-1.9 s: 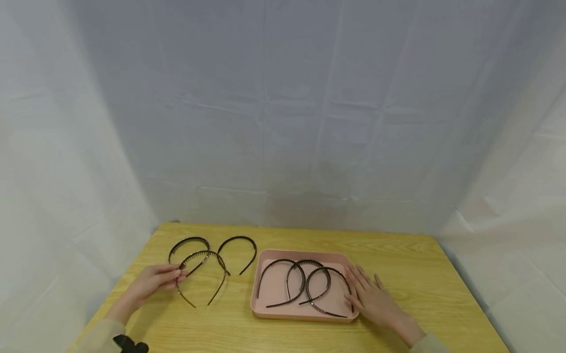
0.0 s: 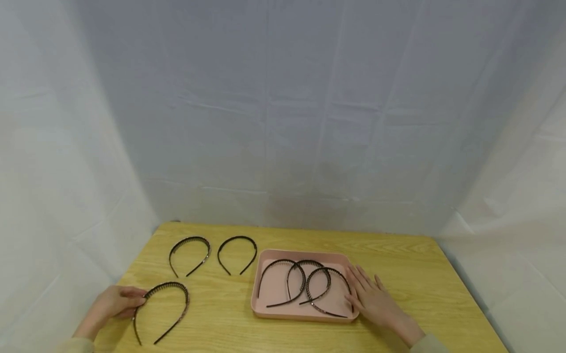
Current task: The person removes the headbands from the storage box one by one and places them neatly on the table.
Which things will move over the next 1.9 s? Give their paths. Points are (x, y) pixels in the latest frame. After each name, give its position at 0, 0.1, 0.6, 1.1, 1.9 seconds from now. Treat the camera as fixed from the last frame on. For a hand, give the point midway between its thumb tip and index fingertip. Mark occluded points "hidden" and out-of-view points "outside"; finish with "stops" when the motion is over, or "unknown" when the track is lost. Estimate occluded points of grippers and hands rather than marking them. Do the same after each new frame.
left hand: (146, 293) (146, 290) (161, 259) (185, 245) (224, 240)

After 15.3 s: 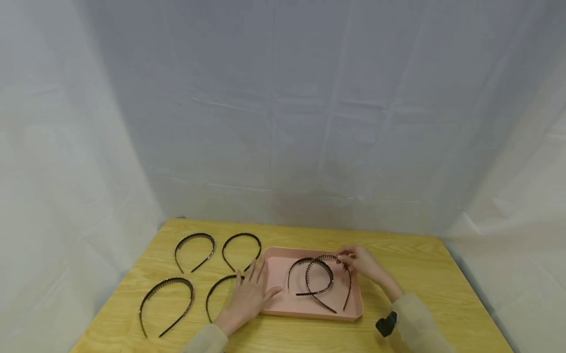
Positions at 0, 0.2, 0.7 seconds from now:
black toothed headband: (328, 281) (327, 273) (328, 263)
right hand: (327, 253) (330, 249) (335, 241)

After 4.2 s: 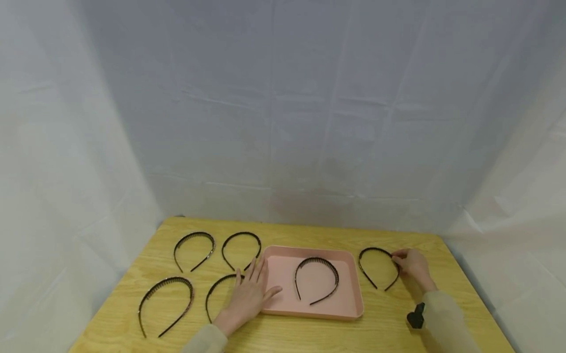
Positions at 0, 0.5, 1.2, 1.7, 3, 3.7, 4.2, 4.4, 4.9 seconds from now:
right hand: (382, 254) (384, 244) (364, 234) (339, 244) (318, 264) (318, 264) (320, 262) (322, 263) (324, 257)

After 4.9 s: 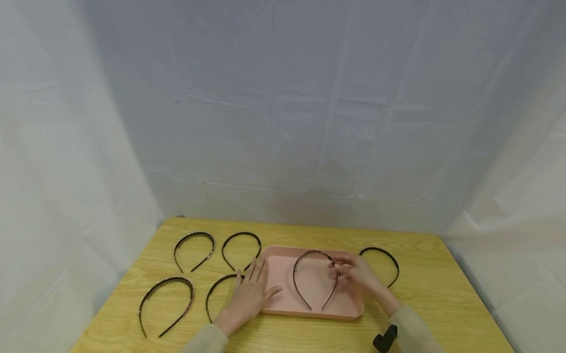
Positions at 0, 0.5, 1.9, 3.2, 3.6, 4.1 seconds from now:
black toothed headband: (316, 278) (328, 264) (402, 252) (424, 272) stops
right hand: (324, 257) (338, 247) (411, 243) (433, 262) stops

